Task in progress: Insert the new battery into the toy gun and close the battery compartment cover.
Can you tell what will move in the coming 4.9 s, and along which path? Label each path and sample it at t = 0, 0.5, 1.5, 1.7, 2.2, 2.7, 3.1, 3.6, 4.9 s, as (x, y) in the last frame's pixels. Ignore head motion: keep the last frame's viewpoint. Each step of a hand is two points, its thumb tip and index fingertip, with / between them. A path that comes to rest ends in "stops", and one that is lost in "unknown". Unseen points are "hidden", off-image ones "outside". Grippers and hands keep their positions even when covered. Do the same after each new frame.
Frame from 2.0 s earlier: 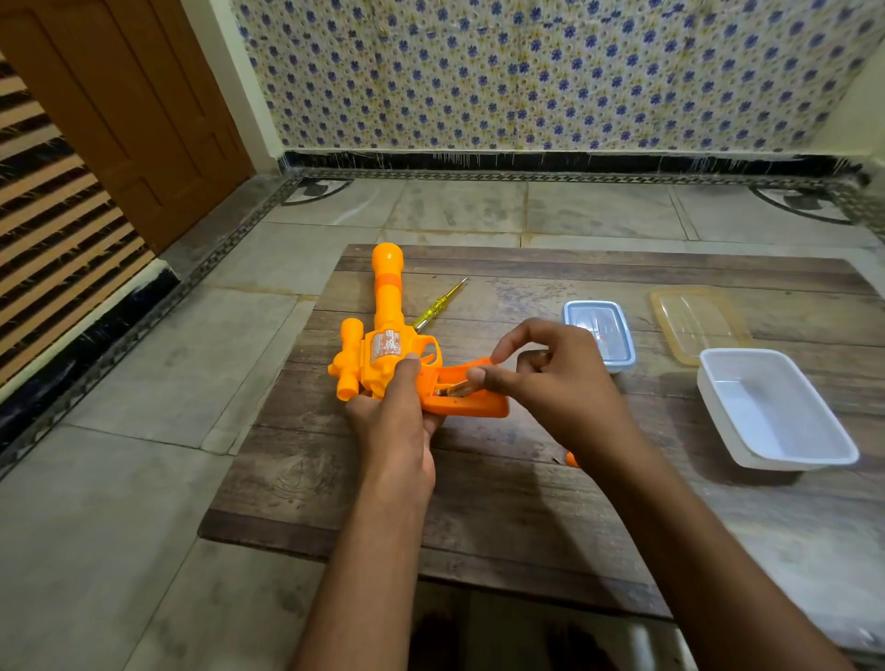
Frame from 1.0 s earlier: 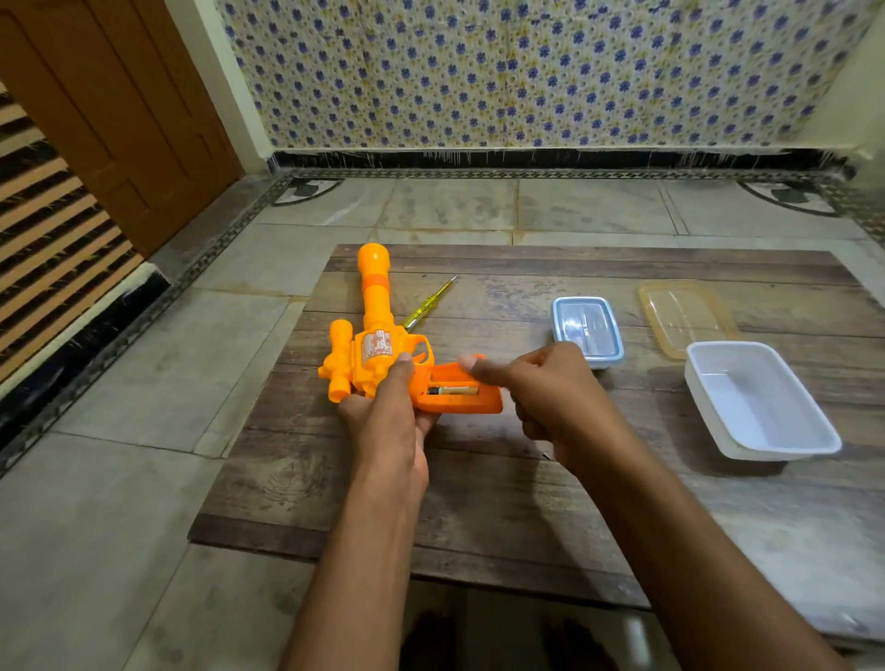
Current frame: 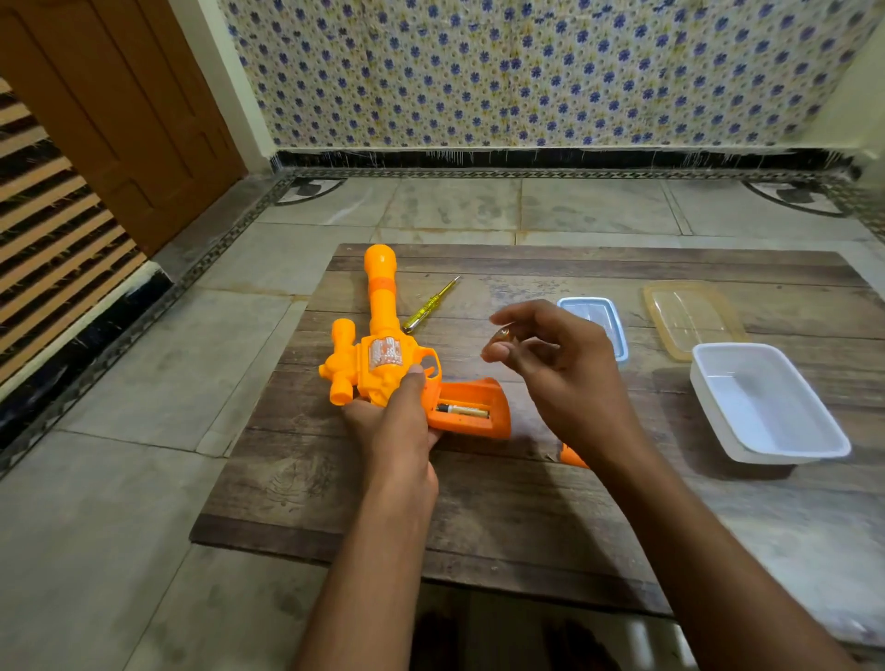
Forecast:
AA battery: (503, 335) (468, 384) (459, 393) (458, 394) (473, 399) (470, 408) (470, 409) (460, 405) (464, 399)
orange battery cover: (573, 455) (573, 455) (573, 455) (573, 455) (586, 455) (599, 456) (609, 458) (516, 421) (473, 441)
left hand: (419, 363)/(380, 360) (424, 367)/(379, 363) (429, 362)/(392, 355) (423, 364)/(387, 356) (437, 362)/(381, 356) (443, 376)/(405, 366) (444, 375)/(406, 365) (444, 374)/(402, 366) (436, 373)/(409, 373)
right hand: (498, 346)/(496, 328) (464, 378)/(458, 359) (459, 385)/(457, 390) (467, 389)/(455, 388) (499, 368)/(480, 367) (582, 469)/(569, 415) (586, 466)/(583, 419) (495, 419)/(495, 381) (455, 438)/(464, 412)

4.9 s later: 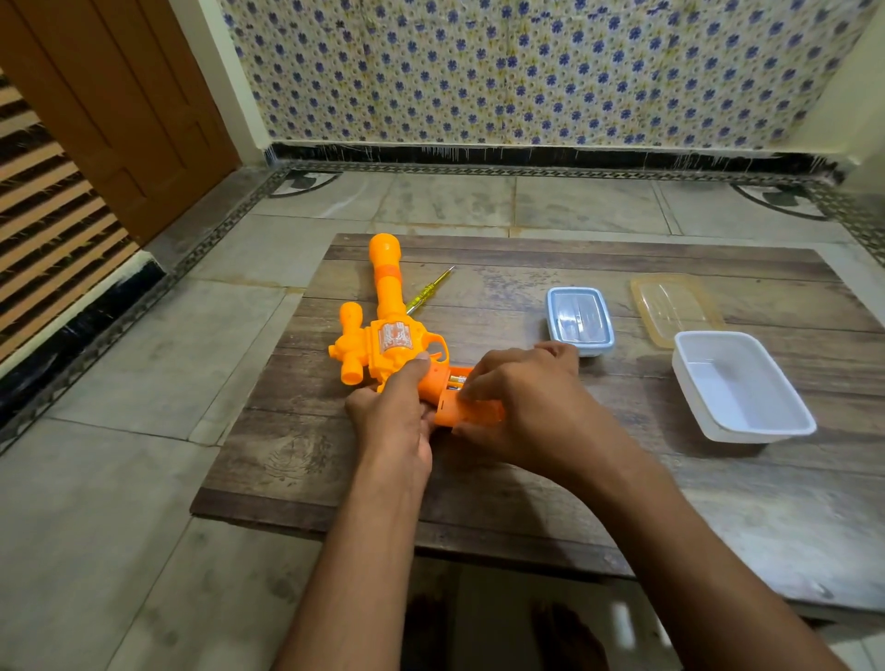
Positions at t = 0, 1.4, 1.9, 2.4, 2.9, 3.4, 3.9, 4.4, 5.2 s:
orange battery cover: (467, 408) (466, 404) (470, 393) stops
left hand: (432, 355)/(405, 356) (428, 356)/(400, 357) (428, 360)/(401, 357) (432, 361)/(408, 353) (443, 363)/(419, 350) (455, 367)/(425, 356) (455, 370)/(425, 359) (454, 372)/(421, 360) (456, 373)/(429, 365)
right hand: (449, 415)/(457, 392) (444, 421)/(445, 383) (450, 416)/(451, 380) (458, 403)/(462, 371) (463, 402)/(464, 363) (478, 420)/(485, 354) (538, 436)/(536, 424) (542, 419)/(535, 424) (460, 393)/(456, 385)

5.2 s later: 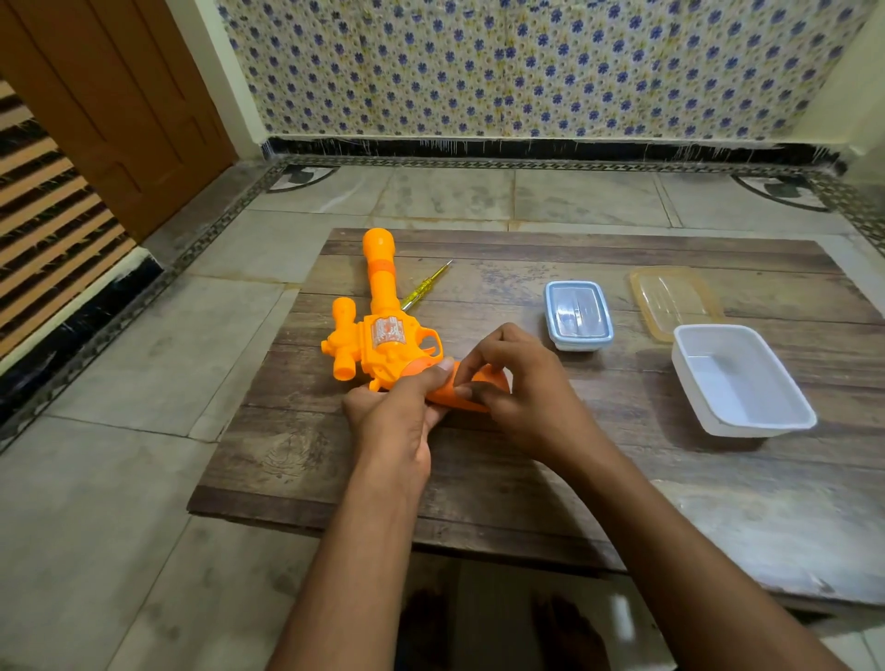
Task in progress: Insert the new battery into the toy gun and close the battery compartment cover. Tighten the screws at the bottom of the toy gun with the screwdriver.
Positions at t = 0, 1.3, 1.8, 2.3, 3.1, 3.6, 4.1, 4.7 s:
orange toy gun: (389, 332) (390, 332) (370, 334) (359, 329) (382, 333) (401, 323) stops
orange battery cover: (472, 386) (467, 389) (445, 394) (435, 391) (457, 400) (477, 391) (486, 394) (486, 397)
small metal screw: hidden hidden (434, 404) (424, 399) (448, 407) (468, 395) (475, 390) (475, 394)
yellow screwdriver: (425, 286) (425, 286) (425, 286) (414, 298) (499, 325) (544, 311) (527, 321) (516, 328)
left hand: (454, 369)/(426, 361) (452, 370)/(422, 360) (426, 374)/(393, 357) (412, 366)/(376, 356) (440, 372)/(402, 356) (454, 367)/(409, 349) (468, 373)/(450, 361) (468, 373)/(449, 360)
right hand: (457, 389)/(454, 381) (462, 397)/(472, 384) (465, 327)/(465, 340) (425, 302)/(401, 292) (488, 333)/(498, 320) (536, 309)/(549, 307) (519, 327)/(533, 306) (493, 337)/(524, 317)

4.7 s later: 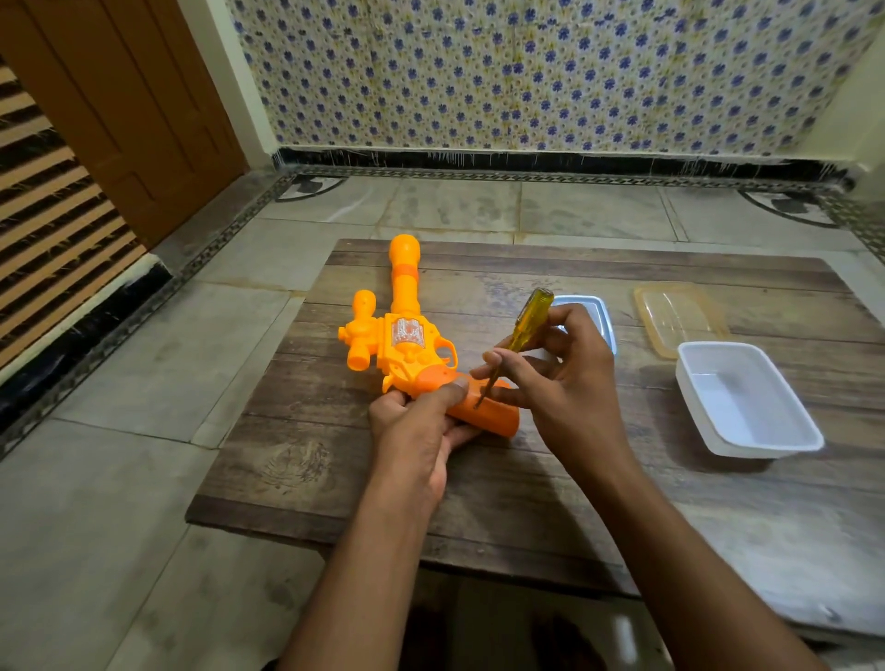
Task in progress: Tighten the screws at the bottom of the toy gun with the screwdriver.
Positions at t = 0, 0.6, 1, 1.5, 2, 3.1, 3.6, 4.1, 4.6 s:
yellow screwdriver: (517, 342) (498, 356) (487, 360) (479, 366) stops
left hand: (468, 386)/(450, 372) (467, 385)/(443, 374) (455, 374)/(438, 370) stops
right hand: (494, 351)/(525, 331) (501, 330)/(505, 295) (492, 330)/(484, 298) (473, 342)/(470, 305) (463, 342)/(464, 304) (493, 340)/(474, 310) (477, 347)/(468, 314) (467, 344)/(472, 310) (474, 337)/(473, 306)

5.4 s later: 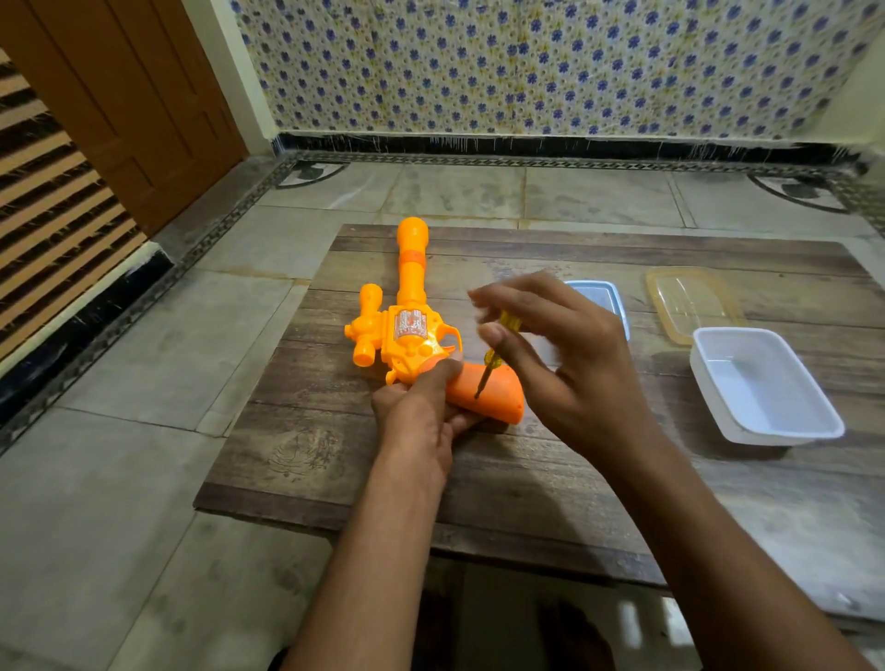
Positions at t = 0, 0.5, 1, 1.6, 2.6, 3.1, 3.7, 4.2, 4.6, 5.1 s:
orange toy gun: (411, 325) (411, 324) (412, 325) (412, 325) (411, 324) (412, 323) (411, 323) (412, 324) (406, 327) (394, 336)
orange battery cover: (489, 392) (488, 390) (486, 391) (485, 395) (483, 392) (480, 394) (482, 395) (483, 393) (475, 400) (458, 417)
yellow screwdriver: (496, 349) (489, 351) (484, 350) (481, 346) (474, 348) (473, 347) (480, 346) (487, 342) (508, 315) (485, 314)
left hand: (464, 359)/(443, 356) (464, 361)/(444, 356) (465, 361)/(448, 358) (466, 362)/(440, 358) (461, 363)/(443, 359) (459, 368)/(445, 364) (462, 363)/(435, 363) (463, 363)/(438, 359) (453, 361)/(438, 362) (440, 371)/(419, 398)
right hand: (491, 323)/(481, 293) (496, 322)/(476, 290) (487, 326)/(465, 296) (450, 339)/(462, 299) (484, 336)/(451, 298) (459, 343)/(458, 306) (453, 346)/(467, 308) (456, 345)/(475, 303) (508, 309)/(514, 278) (500, 358)/(482, 325)

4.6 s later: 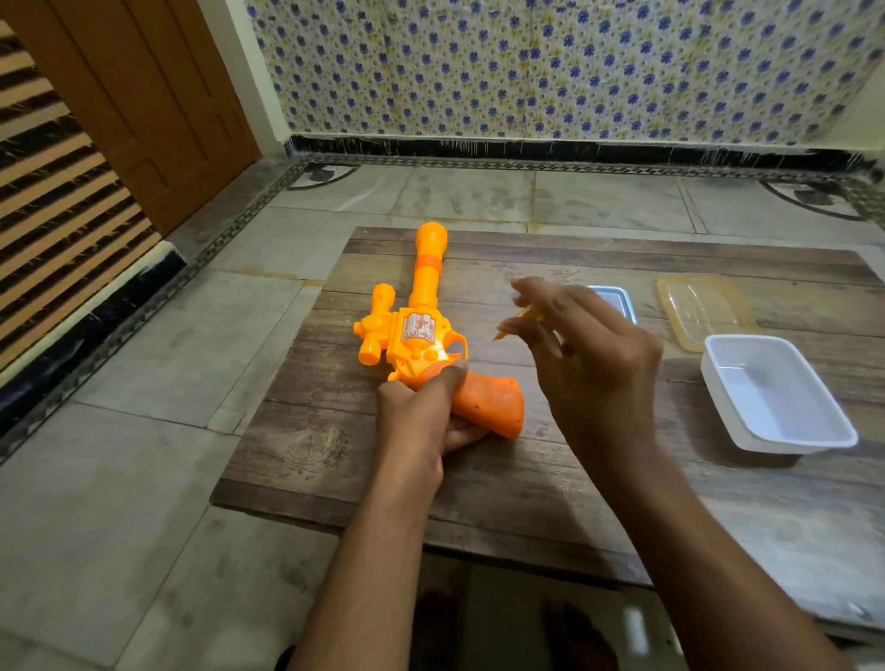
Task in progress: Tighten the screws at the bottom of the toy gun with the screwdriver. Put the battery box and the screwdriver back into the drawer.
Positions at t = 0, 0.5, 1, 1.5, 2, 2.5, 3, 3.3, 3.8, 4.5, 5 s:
orange toy gun: (419, 329) (408, 338) stops
orange battery cover: (488, 403) (471, 419) (467, 420) (487, 418) stops
yellow screwdriver: (523, 320) (497, 318) (495, 334) (500, 342) stops
translucent yellowish lid: (707, 311) (707, 311) (707, 311) (707, 311) (707, 311) (714, 311) (721, 269) (684, 352) (705, 382) (825, 369) (790, 385)
left hand: (466, 364)/(451, 365) (453, 374)/(432, 400) (440, 371)/(416, 410) (476, 351)/(474, 365) (652, 429)/(647, 385) (660, 424)/(645, 386) (666, 370)/(667, 347) (664, 352)/(628, 293) (634, 333)/(630, 313) (772, 395)/(743, 335) (739, 379)/(727, 341)
right hand: (522, 314)/(530, 284) (512, 362)/(494, 329) (491, 370)/(495, 358) (545, 338)/(548, 324) (722, 302)/(723, 301) (759, 314)/(771, 307) (787, 267)/(770, 277) (722, 354)/(715, 372) (753, 334)/(710, 372) (857, 349)/(861, 331) (803, 371)/(819, 360)

